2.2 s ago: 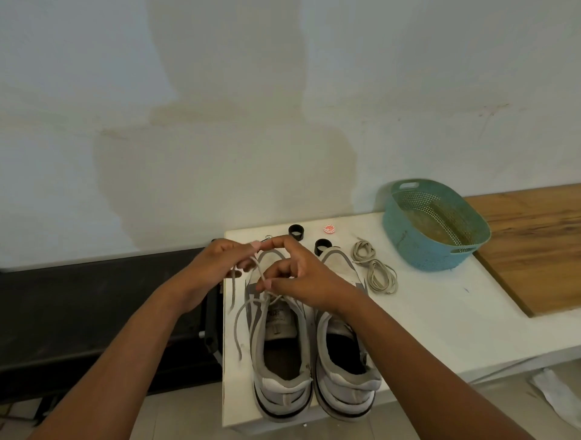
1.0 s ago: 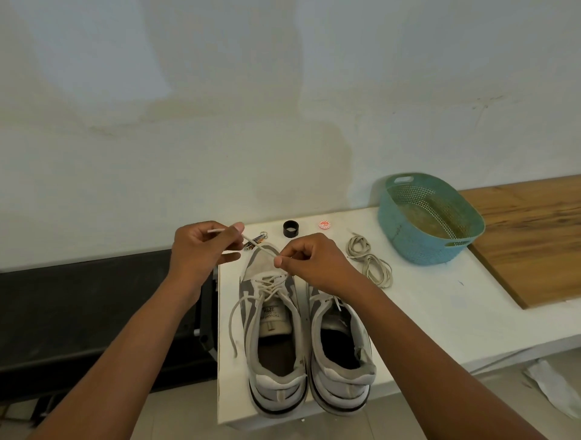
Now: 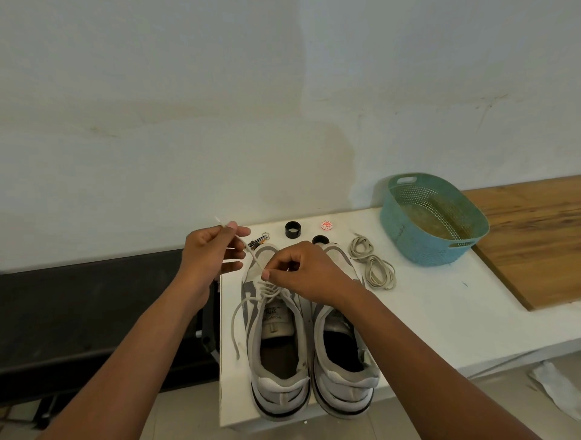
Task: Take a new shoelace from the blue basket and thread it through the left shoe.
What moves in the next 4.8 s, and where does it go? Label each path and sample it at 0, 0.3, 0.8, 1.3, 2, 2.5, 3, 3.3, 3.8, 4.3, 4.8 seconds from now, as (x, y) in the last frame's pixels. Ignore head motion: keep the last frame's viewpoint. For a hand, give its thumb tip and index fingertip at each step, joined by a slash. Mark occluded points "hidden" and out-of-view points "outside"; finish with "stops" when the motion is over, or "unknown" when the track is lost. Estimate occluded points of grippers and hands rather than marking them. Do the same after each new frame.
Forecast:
white sneaker shoelace: (265, 279) (269, 279) (280, 289) (287, 296) (292, 297) (291, 296) (281, 288) (283, 289) (277, 294) (275, 299) (278, 300)
left hand: (233, 224)/(249, 232) (225, 221)/(243, 220) (272, 265)/(257, 293) (287, 302)/(272, 316) (294, 298)/(273, 310) (294, 298)/(281, 306) (259, 287)/(270, 270) (276, 288)/(272, 277) (269, 306)/(264, 280) (266, 296)/(253, 288) (273, 301)/(252, 282)
right hand: (265, 272)/(266, 276) (275, 273)/(282, 268) (304, 298)/(302, 300) (300, 299)/(295, 297) (304, 298)/(295, 297) (301, 297)/(298, 296) (304, 256)/(301, 263) (296, 258)/(301, 262) (300, 291)/(313, 292) (289, 296)/(298, 297) (286, 298)/(298, 286)

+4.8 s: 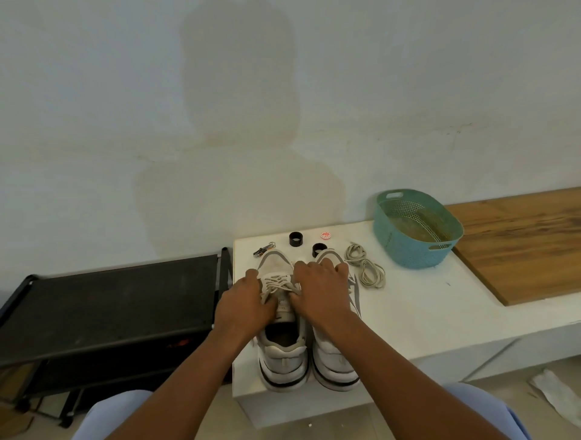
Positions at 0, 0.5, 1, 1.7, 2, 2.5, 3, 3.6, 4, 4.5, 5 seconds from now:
left hand: (278, 292)/(261, 277) (272, 308)/(271, 295) (280, 290)/(273, 282) (274, 284)/(270, 282) (278, 282)/(272, 271) (281, 292)/(265, 279) (263, 300)/(262, 295) (236, 292)/(235, 300) (226, 298)/(227, 304) (246, 266)/(248, 283) (259, 242)/(274, 245)
right hand: (289, 288)/(298, 278) (294, 300)/(295, 287) (292, 292)/(300, 290) (299, 292)/(296, 284) (300, 287)/(293, 270) (294, 287)/(302, 279) (312, 295)/(312, 297) (320, 291)/(322, 295) (325, 287)/(323, 295) (294, 271)/(302, 290) (281, 271)/(272, 257)

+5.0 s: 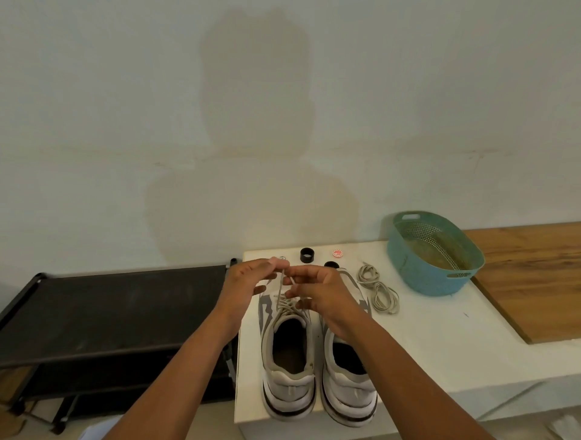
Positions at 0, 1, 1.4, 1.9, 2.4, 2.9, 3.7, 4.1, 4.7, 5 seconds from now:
left hand: (273, 259)/(288, 263) (290, 282)/(287, 279) (283, 281)/(280, 283) (280, 282)/(280, 284) (271, 289)/(270, 290) (256, 315)/(257, 314) (275, 309)/(278, 310) (269, 310)/(268, 313) (275, 305)/(274, 314) (283, 282)/(285, 288)
right hand: (293, 290)/(285, 275) (291, 286)/(287, 281) (287, 287)/(285, 283) (283, 288)/(287, 282) (309, 250)/(301, 267) (320, 281)/(333, 292) (305, 309)/(306, 310) (314, 311)/(317, 310) (311, 307)/(320, 314) (293, 283)/(291, 292)

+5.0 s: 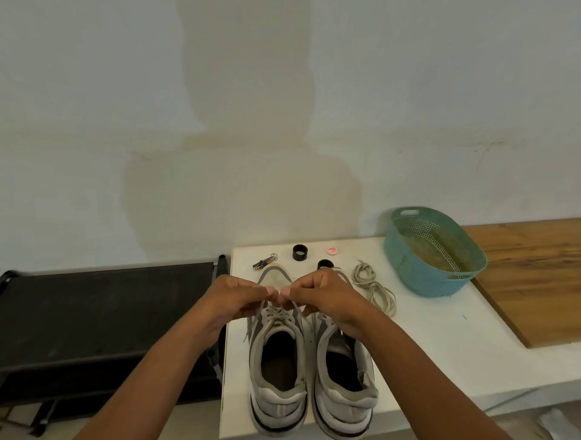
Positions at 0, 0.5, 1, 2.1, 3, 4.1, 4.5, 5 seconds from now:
left hand: (273, 288)/(276, 294) (272, 299)/(273, 294) (276, 304)/(274, 292) (284, 311)/(278, 277) (276, 303)/(272, 301) (286, 299)/(277, 303) (278, 302)/(276, 309) (279, 296)/(280, 309)
right hand: (284, 290)/(281, 299) (282, 298)/(280, 295) (279, 305)/(279, 292) (274, 310)/(281, 308) (275, 304)/(281, 302) (287, 308)/(290, 304) (280, 304)/(283, 303) (283, 304)/(284, 302)

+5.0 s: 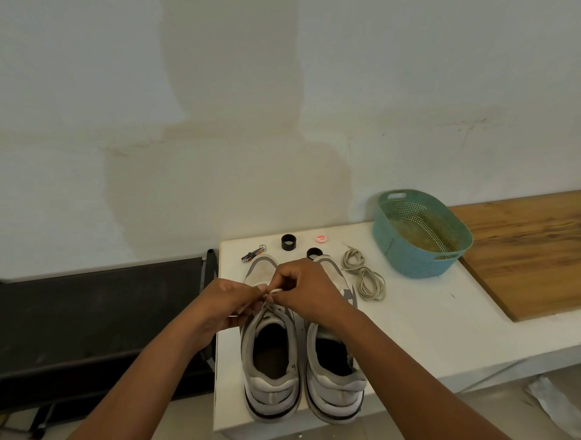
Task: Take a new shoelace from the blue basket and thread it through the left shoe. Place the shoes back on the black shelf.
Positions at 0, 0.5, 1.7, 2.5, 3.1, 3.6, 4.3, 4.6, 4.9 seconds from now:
grey and white left sneaker: (271, 339) (271, 339) (273, 342) (271, 345) (272, 346) (271, 346) (274, 355) (271, 352) (269, 367)
white sneaker shoelace: (269, 298) (267, 303) (273, 298) (279, 307) (277, 303) (273, 307) (267, 315) (269, 313) (266, 329)
left hand: (267, 288)/(268, 300) (261, 290)/(259, 300) (280, 337)/(269, 325) (271, 314)/(271, 309) (273, 313)/(270, 312) (266, 316)/(267, 315) (294, 352)/(269, 345) (290, 387)/(272, 388) (284, 391)/(273, 409)
right hand: (271, 295)/(272, 293) (280, 306)/(281, 302) (314, 306)/(304, 303) (340, 342)/(332, 321) (349, 343)/(335, 334) (345, 318)/(330, 309) (312, 354)/(335, 334) (327, 401)/(341, 387) (339, 399)/(348, 405)

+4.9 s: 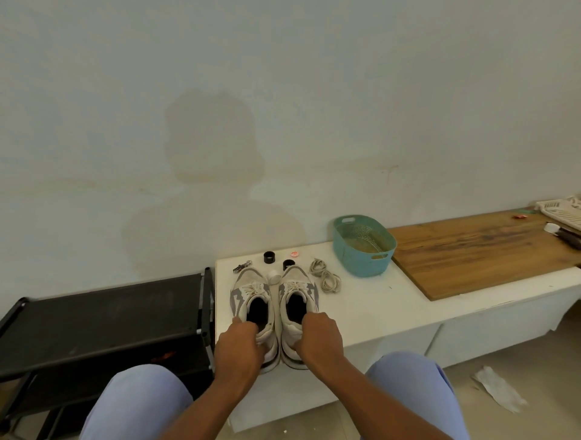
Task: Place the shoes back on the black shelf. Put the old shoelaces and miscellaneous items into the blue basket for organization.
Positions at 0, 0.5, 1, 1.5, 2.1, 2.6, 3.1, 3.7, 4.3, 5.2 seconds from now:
grey and white left sneaker: (254, 316) (245, 310) (170, 275) (83, 300) (85, 317) (83, 312) (103, 308) hidden hidden hidden
grey and white right sneaker: (298, 313) (291, 302) (229, 268) (157, 291) (154, 310) (149, 311) (145, 315) stops
white sneaker shoelace: (252, 291) (246, 280) (174, 245) (87, 276) (88, 295) (87, 293) (109, 284) hidden hidden hidden
coiled beige old shoelace: (330, 282) (330, 282) (330, 282) (330, 282) (330, 282) (330, 282) (330, 282) (326, 278) (328, 280) (369, 234)
left hand: (265, 339)/(258, 345) (255, 334)/(253, 344) (176, 305)/(165, 311) (108, 327)/(84, 339) (106, 349)/(91, 353) (98, 342)/(89, 315) (257, 283)/(260, 274) (313, 290)/(308, 271) (317, 289)/(313, 274) (354, 253)/(353, 246)
right hand: (301, 340)/(305, 338) (302, 332)/(301, 329) (230, 293)/(229, 295) (148, 310)/(148, 311) (136, 330)/(144, 328) (146, 334)/(148, 309) (285, 288)/(288, 277) (314, 281)/(336, 274) (333, 280)/(334, 278) (372, 240)/(371, 241)

